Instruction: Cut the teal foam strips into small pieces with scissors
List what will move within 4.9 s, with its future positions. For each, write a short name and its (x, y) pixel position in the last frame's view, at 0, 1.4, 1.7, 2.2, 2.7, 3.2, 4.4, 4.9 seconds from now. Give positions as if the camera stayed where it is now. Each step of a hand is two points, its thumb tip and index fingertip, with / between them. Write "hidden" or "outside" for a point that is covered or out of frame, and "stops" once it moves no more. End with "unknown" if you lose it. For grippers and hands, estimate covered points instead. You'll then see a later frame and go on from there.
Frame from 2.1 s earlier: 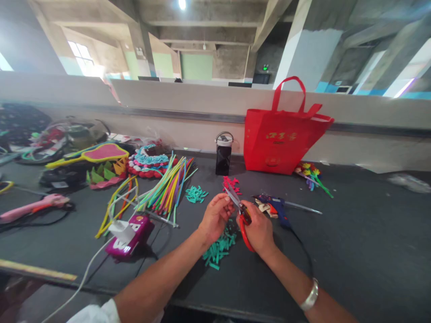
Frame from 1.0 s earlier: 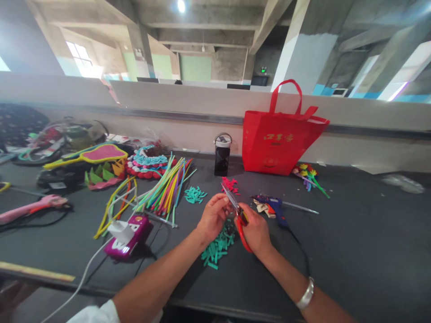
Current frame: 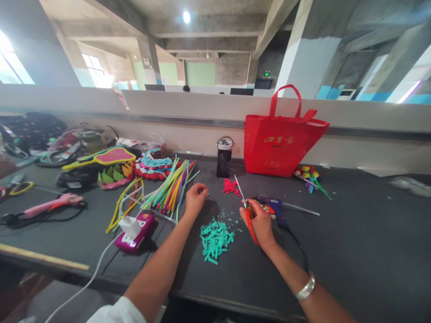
short teal foam strip: hidden (232, 215) (233, 214) (239, 214) (238, 214) (234, 205) (225, 196) (226, 196)
left hand: (207, 191)/(208, 190) (233, 220)/(230, 217) (234, 219)/(231, 217) (227, 225)/(228, 222) (234, 214)/(235, 213) (234, 210)/(233, 209) (229, 202)/(226, 201) (225, 199)/(223, 197)
right hand: (243, 209)/(243, 202) (237, 216)/(235, 204) (238, 216)/(236, 204) (243, 211)/(242, 200) (242, 212)/(241, 201) (241, 211)/(242, 200) (239, 217)/(236, 205) (240, 212)/(240, 204)

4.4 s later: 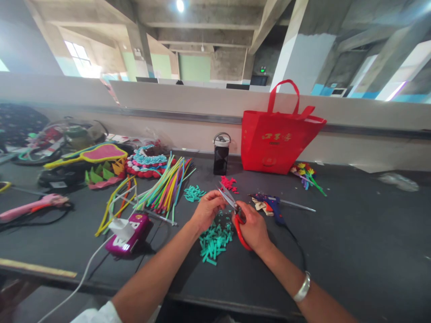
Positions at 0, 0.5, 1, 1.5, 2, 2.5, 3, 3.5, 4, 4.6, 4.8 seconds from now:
red-handled scissors: (236, 209) (239, 207) (243, 208) (244, 205) (250, 204) (248, 203) (235, 211) stops
short teal foam strip: (223, 195) (224, 194) (231, 204) (236, 211) (237, 214) (230, 200) (227, 194) stops
left hand: (227, 200)/(224, 200) (223, 198)/(221, 196) (232, 209)/(230, 208) (231, 215)/(234, 216) (235, 212)/(236, 213) (230, 205)/(229, 205) (228, 200)/(226, 200) stops
right hand: (237, 215)/(234, 204) (238, 210)/(238, 203) (237, 210)/(241, 199) (239, 209)/(240, 198) (240, 210)/(241, 198) (241, 207)/(243, 197) (235, 215)/(234, 203) (236, 216)/(234, 205) stops

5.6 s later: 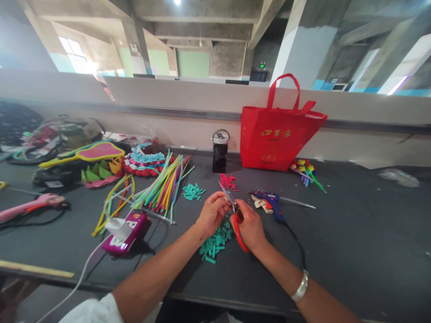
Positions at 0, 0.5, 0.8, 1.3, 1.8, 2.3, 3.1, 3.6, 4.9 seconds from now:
red-handled scissors: (234, 208) (235, 208) (241, 205) (245, 203) (252, 200) (243, 204) (237, 205) stops
short teal foam strip: (226, 196) (229, 198) (227, 196) (236, 207) (238, 211) (227, 192) stops
left hand: (230, 199)/(228, 198) (231, 201)/(229, 201) (228, 199)/(227, 200) (237, 211)/(234, 211) (237, 208)/(237, 211) (228, 197)/(226, 196) (225, 195)/(222, 196) (224, 194)/(223, 194) (226, 194)/(225, 196)
right hand: (236, 217)/(232, 204) (236, 215)/(232, 203) (239, 209)/(238, 198) (239, 207)/(240, 195) (242, 205)/(242, 194) (240, 206)/(240, 195) (240, 211)/(236, 199) (239, 210)/(236, 199) (237, 212)/(234, 200)

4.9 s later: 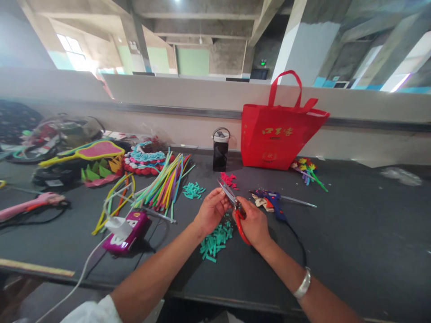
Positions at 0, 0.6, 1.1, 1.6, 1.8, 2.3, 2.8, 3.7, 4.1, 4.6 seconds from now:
red-handled scissors: (236, 205) (236, 205) (236, 205) (236, 206) (236, 206) (237, 205) (241, 204) (248, 200) (246, 200) (238, 206)
short teal foam strip: (226, 192) (227, 195) (229, 196) (228, 195) (229, 197) (229, 196) (228, 191) (237, 210) (234, 200) (221, 188)
left hand: (226, 193)/(226, 194) (229, 196)/(229, 195) (231, 198)/(229, 197) (229, 195)/(228, 196) (231, 198)/(231, 197) (232, 199)/(231, 198) (229, 195)/(229, 197) (236, 208)/(236, 210) (233, 205)/(232, 204) (222, 190)/(220, 194)
right hand: (237, 211)/(235, 199) (238, 212)/(235, 199) (237, 212)/(234, 198) (238, 213)/(234, 199) (238, 211)/(235, 198) (238, 212)/(234, 199) (241, 209)/(238, 198) (241, 204)/(240, 194) (242, 203)/(242, 193) (238, 211)/(236, 194)

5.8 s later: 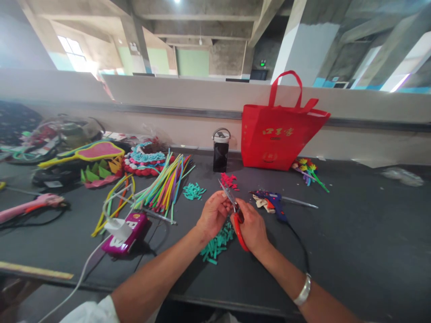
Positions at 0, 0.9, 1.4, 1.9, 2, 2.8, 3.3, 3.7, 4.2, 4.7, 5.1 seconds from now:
red-handled scissors: (234, 207) (235, 208) (234, 208) (235, 208) (235, 208) (236, 208) (236, 207) (245, 201) stops
short teal foam strip: (226, 192) (227, 193) (227, 196) (227, 196) (227, 196) (229, 198) (229, 199) (224, 191) (210, 183) (194, 181) hidden
left hand: (227, 195)/(228, 198) (228, 196)/(229, 198) (229, 197)/(228, 198) (229, 197)/(229, 198) (229, 197)/(229, 198) (230, 198)/(228, 200) (232, 199)/(230, 201) (225, 193)/(223, 197) (209, 184)/(210, 187) (195, 178)/(194, 185) (220, 198)/(221, 198)
right hand: (237, 214)/(234, 200) (238, 214)/(234, 200) (237, 215)/(234, 201) (237, 215)/(233, 202) (236, 215)/(233, 202) (237, 214)/(233, 202) (237, 213)/(233, 204) (244, 208)/(240, 198) stops

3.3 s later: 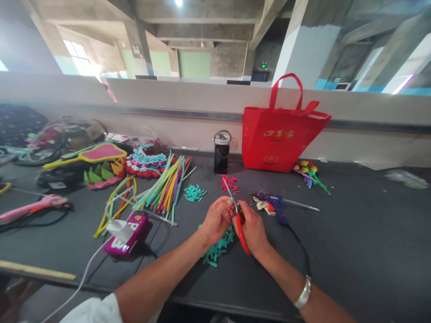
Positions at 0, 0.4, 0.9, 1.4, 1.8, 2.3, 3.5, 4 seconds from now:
red-handled scissors: (236, 209) (246, 203) (248, 204) (247, 203) (248, 203) (248, 202) (242, 208) (244, 204)
short teal foam strip: (230, 201) (225, 193) (210, 185) (195, 183) hidden hidden hidden hidden
short teal foam strip: hidden hidden hidden hidden hidden hidden (208, 186) (222, 188)
left hand: (232, 201)/(231, 203) (225, 196)/(224, 200) (210, 186)/(211, 189) (195, 180)/(195, 187) (220, 200)/(222, 200) (204, 194)/(206, 188) (206, 186)/(205, 186) (221, 190)/(220, 186)
right hand: (238, 215)/(233, 206) (245, 210)/(241, 200) (246, 210)/(241, 201) (246, 210)/(241, 200) (246, 210)/(242, 200) (244, 209)/(241, 200) (241, 213)/(236, 202) (241, 210)/(239, 201)

